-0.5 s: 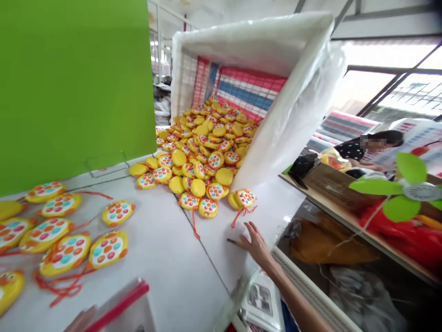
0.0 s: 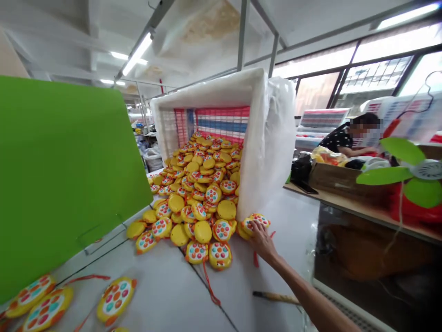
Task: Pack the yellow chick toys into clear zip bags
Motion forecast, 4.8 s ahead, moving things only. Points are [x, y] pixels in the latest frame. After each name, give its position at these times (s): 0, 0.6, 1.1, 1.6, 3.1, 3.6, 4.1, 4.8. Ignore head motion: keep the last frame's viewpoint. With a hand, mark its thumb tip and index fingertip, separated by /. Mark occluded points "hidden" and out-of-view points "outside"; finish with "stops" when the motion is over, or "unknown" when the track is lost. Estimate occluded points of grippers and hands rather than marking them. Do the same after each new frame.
yellow chick toy: [256, 223] [170, 328] outside outside outside outside stops
yellow chick toy: [244, 231] [244, 231] [244, 231] [244, 231] [244, 231] [245, 234] [210, 284] outside
right hand: [253, 237]/[249, 223] [174, 331]/[167, 300] outside outside outside [246, 247]/[242, 231] [214, 294]/[211, 276] outside

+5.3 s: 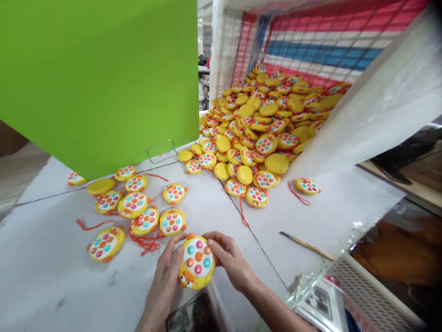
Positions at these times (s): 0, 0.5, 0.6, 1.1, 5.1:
yellow chick toy: [197, 261] [198, 243] [195, 245] [196, 264] [161, 206]
yellow chick toy: [307, 186] [307, 186] [307, 186] [307, 186] [194, 248]
left hand: [185, 244]/[187, 235] [173, 257]/[173, 260] [184, 263]/[182, 258] [200, 279]/[192, 256] [193, 244]/[184, 233]
right hand: [207, 240]/[201, 242] [206, 242]/[203, 241] [204, 247]/[201, 244] [191, 266]/[195, 243] [225, 239]/[216, 233]

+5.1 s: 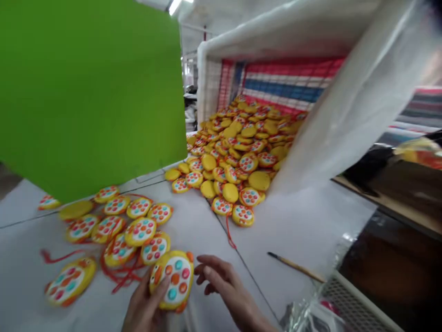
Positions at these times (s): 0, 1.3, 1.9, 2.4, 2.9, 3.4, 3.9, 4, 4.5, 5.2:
yellow chick toy: [173, 279] [174, 298] [174, 300] [109, 232] [75, 260] stops
yellow chick toy: [243, 215] [243, 215] [243, 215] [242, 215] [226, 238] [192, 274] [191, 298] [192, 304] [187, 295] [186, 292]
left hand: [169, 273]/[163, 261] [172, 302]/[166, 282] [182, 308]/[169, 285] [117, 251]/[125, 246] [183, 272]/[183, 271] [186, 272]/[185, 259] [196, 296]/[194, 284] [196, 292]/[193, 283] [184, 282]/[179, 283] [180, 288]/[177, 277]
right hand: [205, 265]/[198, 259] [177, 286]/[178, 282] [181, 291]/[177, 284] [240, 228]/[243, 216] [223, 249]/[230, 219] [201, 263]/[196, 256] [195, 294]/[188, 279] [194, 295]/[185, 284] [202, 269]/[194, 264] [198, 275]/[193, 260]

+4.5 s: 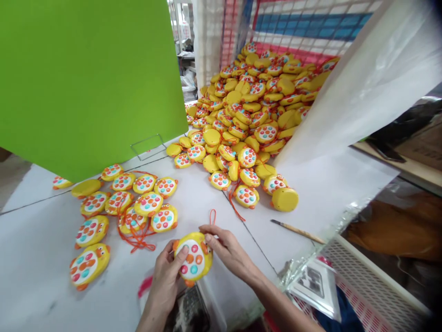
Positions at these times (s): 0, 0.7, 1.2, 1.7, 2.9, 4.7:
yellow chick toy: [193, 256] [192, 254] [189, 257] [191, 261] [206, 266] [143, 170]
yellow chick toy: [285, 198] [285, 198] [285, 198] [285, 198] [285, 198] [241, 217]
left hand: [190, 246]/[186, 246] [186, 250]/[184, 241] [195, 261]/[177, 240] [186, 257]/[202, 267] [196, 255]/[207, 280] unknown
right hand: [206, 235]/[199, 231] [202, 240]/[198, 227] [200, 247]/[193, 236] [199, 258]/[194, 239] [209, 275]/[201, 259] [255, 218]/[241, 199]

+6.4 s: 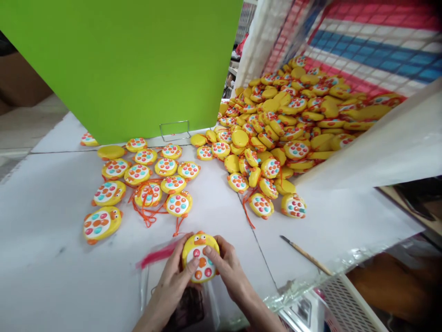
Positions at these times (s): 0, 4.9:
yellow chick toy: [200, 257] [148, 168]
left hand: [196, 252]/[190, 234] [154, 293]/[152, 271]
right hand: [205, 247]/[204, 249] [254, 207]/[259, 196]

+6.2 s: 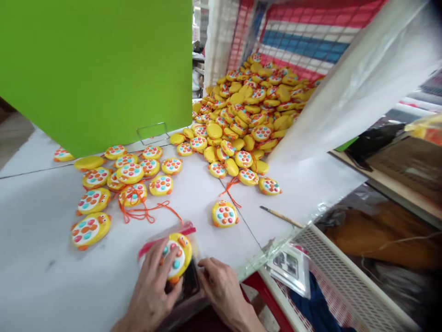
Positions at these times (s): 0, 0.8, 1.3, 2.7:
yellow chick toy: [225, 215] [207, 220] [184, 227] [189, 241]
left hand: [174, 271]/[178, 245] [182, 242]/[186, 237] [166, 232]/[175, 224] [178, 249]/[182, 232]
right hand: [205, 269]/[200, 269] [218, 215]/[203, 212] [196, 219]/[184, 214] [186, 247]/[187, 234]

